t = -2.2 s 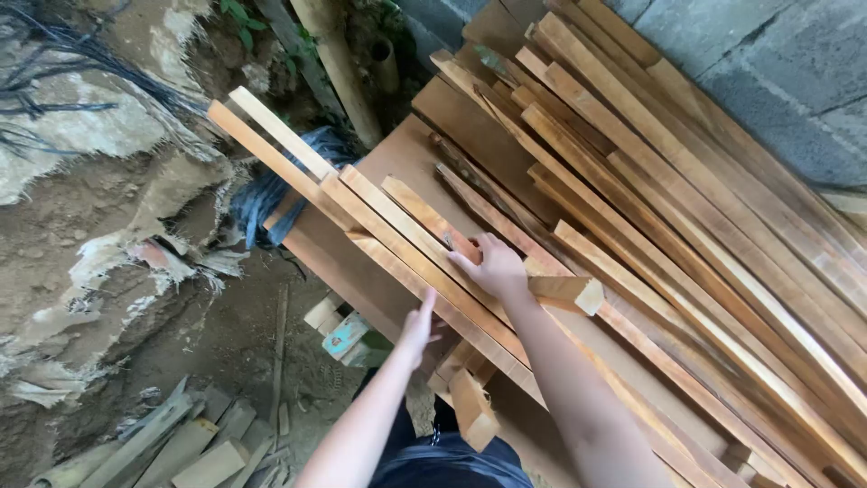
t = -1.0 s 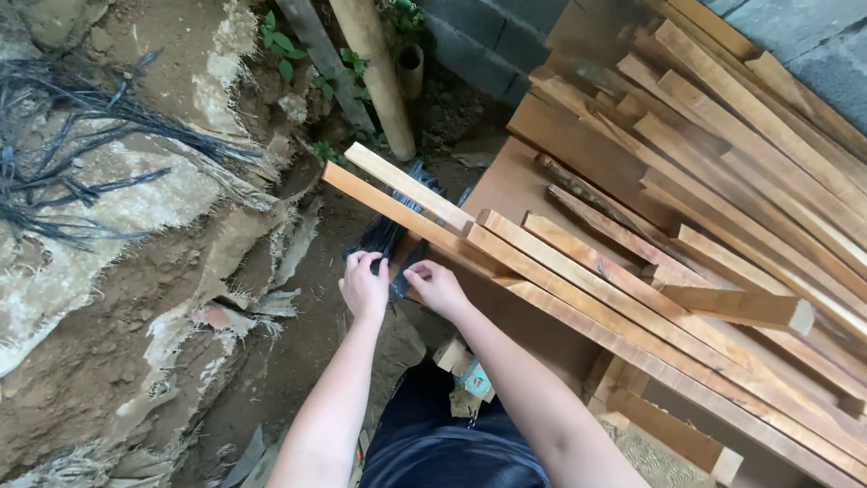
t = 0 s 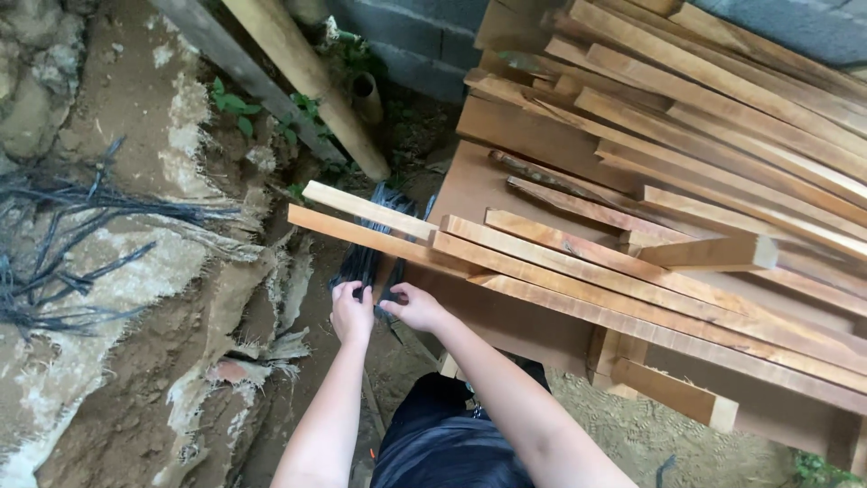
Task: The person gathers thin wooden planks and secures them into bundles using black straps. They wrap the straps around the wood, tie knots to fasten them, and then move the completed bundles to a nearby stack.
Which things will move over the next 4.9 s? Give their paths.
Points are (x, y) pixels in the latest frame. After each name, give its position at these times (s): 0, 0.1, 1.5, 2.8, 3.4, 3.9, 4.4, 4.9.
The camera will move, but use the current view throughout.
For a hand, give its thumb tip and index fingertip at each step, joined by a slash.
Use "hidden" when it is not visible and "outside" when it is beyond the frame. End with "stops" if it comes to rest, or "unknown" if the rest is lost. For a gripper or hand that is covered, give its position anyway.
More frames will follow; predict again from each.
black plastic strap: hidden hidden hidden hidden (397, 284) (408, 275) (453, 324) (618, 285)
left hand: (370, 290)/(362, 287) (372, 289)/(359, 284) (379, 276)/(352, 254) (376, 273)/(370, 272) (408, 295)/(406, 286) (399, 274)/(408, 275) (462, 314)/(470, 308) (616, 338)/(609, 309)
right hand: (385, 306)/(394, 292) (389, 307)/(397, 293) (446, 301)/(451, 291) (419, 300)/(421, 292) (397, 276)/(402, 267) (423, 283)/(421, 284) (436, 278)/(444, 265) (614, 284)/(608, 288)

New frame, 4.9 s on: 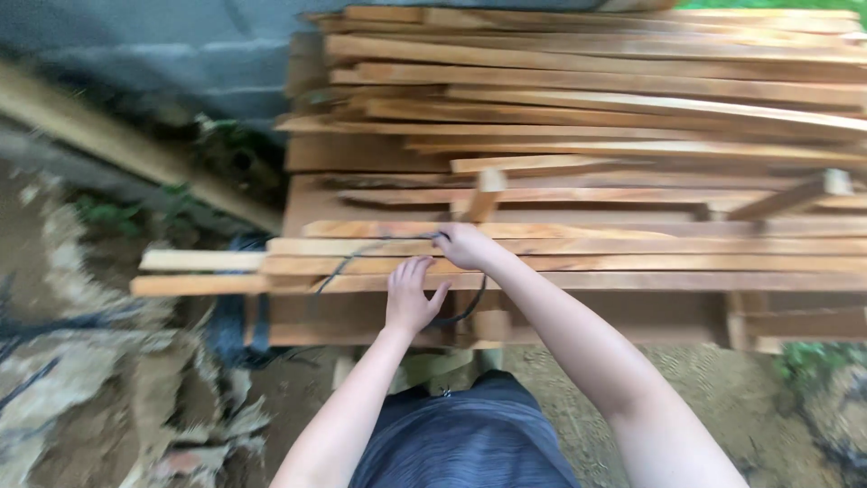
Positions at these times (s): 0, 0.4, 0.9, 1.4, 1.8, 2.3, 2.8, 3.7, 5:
black plastic strap: (444, 239) (581, 252) (576, 252) (573, 245) (570, 244) (575, 240) (578, 242) (620, 223) (454, 252)
bundle of thin wooden planks: (555, 258) (542, 263) (535, 264) (534, 260) (542, 266) (549, 262) (543, 263) (562, 262) (531, 249)
left hand: (451, 284)/(435, 262) (504, 301)/(478, 244) (489, 294)/(470, 242) (489, 300)/(473, 237) (478, 307)/(474, 244) (478, 304)/(475, 243) (489, 305)/(461, 245) (564, 300)/(575, 237) (410, 281)/(401, 300)
right hand: (437, 240)/(440, 245) (591, 264)/(587, 241) (582, 266)/(586, 238) (579, 257)/(582, 231) (580, 258)/(571, 234) (579, 248)/(582, 237) (582, 246)/(590, 243) (624, 227)/(629, 224) (409, 207)/(407, 203)

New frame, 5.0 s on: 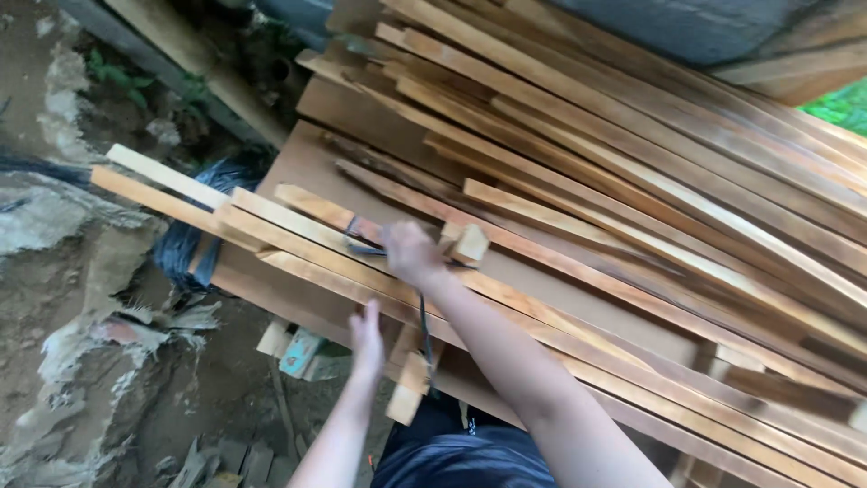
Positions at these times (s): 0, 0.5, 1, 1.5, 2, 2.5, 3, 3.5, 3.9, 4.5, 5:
black plastic strap: (421, 301) (429, 294) (421, 260) (421, 272) (424, 268) (409, 282) (381, 309) (380, 257) (387, 246) (390, 253) (393, 267)
bundle of thin wooden planks: (501, 339) (499, 320) (499, 322) (508, 323) (517, 320) (508, 337) stops
left hand: (370, 302)/(358, 311) (377, 266)/(379, 290) (344, 267)/(366, 282) (338, 286)/(370, 284) (362, 300)/(377, 291) (357, 350)/(365, 335) (377, 349)/(386, 355) (392, 269)/(400, 249) (393, 254)/(404, 238) (390, 248)/(402, 253) (408, 270)/(402, 267)
right hand: (397, 233)/(398, 228) (390, 230)/(407, 244) (397, 204)/(398, 207) (379, 218)/(401, 238) (389, 222)/(410, 235) (423, 315)/(405, 293) (403, 277)/(399, 269) (398, 250)/(395, 249) (393, 281)/(395, 279) (388, 268)/(398, 279) (400, 258)/(411, 269)

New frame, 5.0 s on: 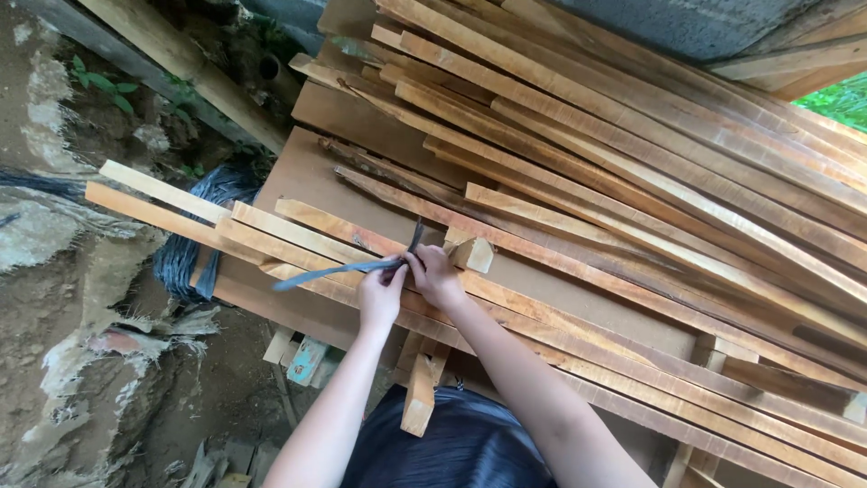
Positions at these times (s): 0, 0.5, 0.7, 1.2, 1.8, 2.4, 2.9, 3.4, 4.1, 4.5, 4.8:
black plastic strap: (396, 263) (395, 263) (401, 267) (407, 250) (395, 270) (398, 271) (411, 240) (416, 262) (403, 262) (400, 242) (413, 243)
left hand: (410, 265)/(404, 262) (409, 266)/(404, 267) (412, 269)/(408, 266) (413, 247)/(406, 261) (397, 271)/(410, 281) (402, 276)/(387, 253) (414, 247)/(419, 260) (414, 262)/(417, 271) (410, 254)/(409, 244) (412, 241)/(409, 253) (420, 243)/(410, 259)
right hand: (402, 254)/(413, 265) (410, 270)/(402, 258) (417, 268)/(411, 270) (414, 242)/(411, 243) (419, 231)/(425, 236) (410, 234)/(423, 240) (419, 225)/(432, 232) (418, 234)/(417, 248) (421, 229)/(428, 235) (420, 228)/(425, 234) (422, 235)/(423, 238)

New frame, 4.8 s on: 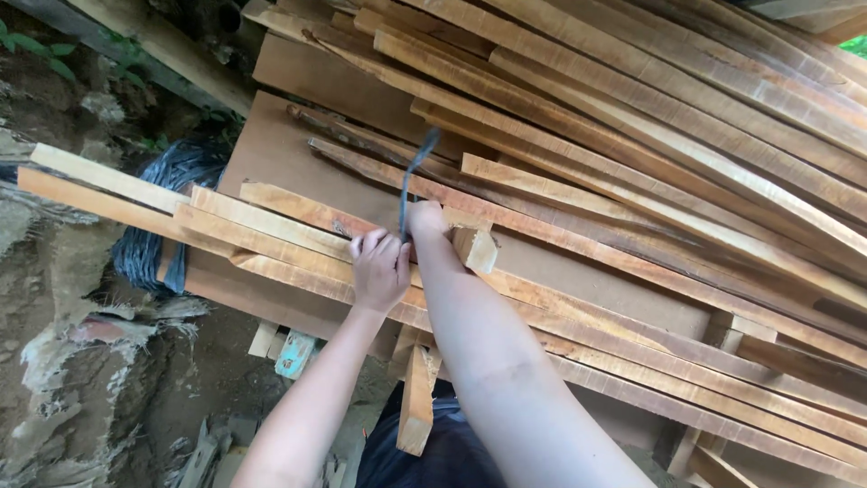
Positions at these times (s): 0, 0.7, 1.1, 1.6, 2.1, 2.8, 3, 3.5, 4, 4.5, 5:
black plastic strap: (404, 236) (404, 234) (394, 230) (395, 233) (393, 227) (397, 233) (398, 241) (396, 248) (398, 243) (393, 238) (386, 236)
left hand: (411, 244)/(401, 262) (412, 245)/(404, 266) (408, 244)/(401, 264) (403, 244)/(398, 266) (394, 238)/(399, 254) (392, 221)/(396, 214) (385, 232)/(388, 228) (392, 230)/(390, 228) (397, 235)/(395, 232) (396, 230)/(386, 226) (398, 222)/(383, 223)
right hand: (415, 222)/(416, 224) (419, 221)/(418, 223) (400, 211)/(406, 221) (403, 222)/(409, 234) (402, 216)/(403, 220) (398, 220)/(397, 234) (403, 219)/(397, 227) (401, 222)/(402, 220) (408, 235)/(397, 230) (404, 236)/(399, 236) (396, 239)/(398, 232)

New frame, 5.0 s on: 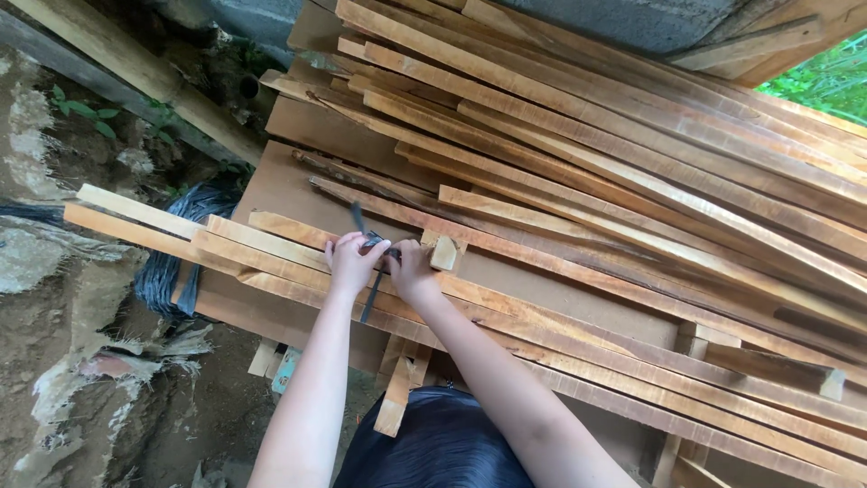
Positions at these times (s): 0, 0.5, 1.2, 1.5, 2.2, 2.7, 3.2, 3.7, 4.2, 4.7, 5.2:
left hand: (390, 242)/(378, 244) (391, 240)/(382, 248) (390, 231)/(387, 237) (390, 225)/(388, 235) (390, 218)/(393, 224) (391, 221)/(390, 223) (390, 220)/(388, 223) (390, 218)/(392, 222) (392, 218)/(392, 225) (400, 218)/(393, 226) (398, 253)/(396, 250)
right hand: (390, 258)/(392, 252) (395, 252)/(394, 248) (406, 282)/(408, 292) (391, 278)/(404, 290) (393, 258)/(391, 260) (380, 272)/(389, 268) (389, 273)/(393, 268) (396, 264)/(391, 272) (391, 274)/(385, 281) (387, 244)/(395, 232) (408, 219)/(397, 229)

